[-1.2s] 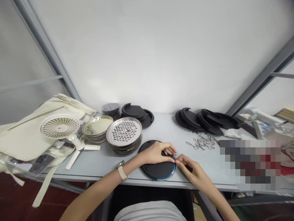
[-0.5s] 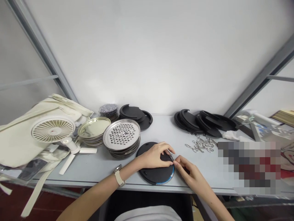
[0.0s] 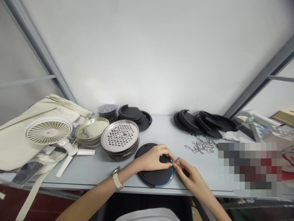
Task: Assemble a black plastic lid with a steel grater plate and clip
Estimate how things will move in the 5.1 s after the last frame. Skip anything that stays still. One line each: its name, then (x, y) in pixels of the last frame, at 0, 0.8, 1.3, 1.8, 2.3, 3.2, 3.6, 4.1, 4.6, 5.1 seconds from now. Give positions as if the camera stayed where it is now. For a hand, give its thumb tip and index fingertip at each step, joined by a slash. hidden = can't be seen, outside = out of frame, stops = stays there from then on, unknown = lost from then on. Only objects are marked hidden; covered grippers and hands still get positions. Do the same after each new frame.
left hand: (171, 165)/(174, 161) (171, 167)/(178, 159) (173, 163)/(173, 161) (176, 160)/(174, 159) (169, 164)/(174, 154) (169, 166)/(176, 159) (169, 167)/(175, 158) (169, 167)/(175, 156) (169, 167)/(175, 156) (169, 167)/(177, 158)
right hand: (174, 164)/(179, 173) (174, 166)/(175, 170) (174, 168)/(175, 172) (176, 165)/(175, 165) (175, 162)/(178, 170) (174, 166)/(179, 174) (175, 166)/(179, 174) (175, 165)/(179, 173) (174, 165)/(176, 173) (173, 165)/(174, 174)

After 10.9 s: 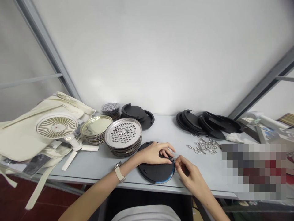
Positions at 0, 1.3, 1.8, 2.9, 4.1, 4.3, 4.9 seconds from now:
left hand: (172, 165)/(176, 153) (172, 165)/(176, 153) (172, 165)/(176, 153) (171, 164)/(176, 155) (172, 165)/(174, 161) (172, 164)/(176, 158) (172, 164)/(177, 153)

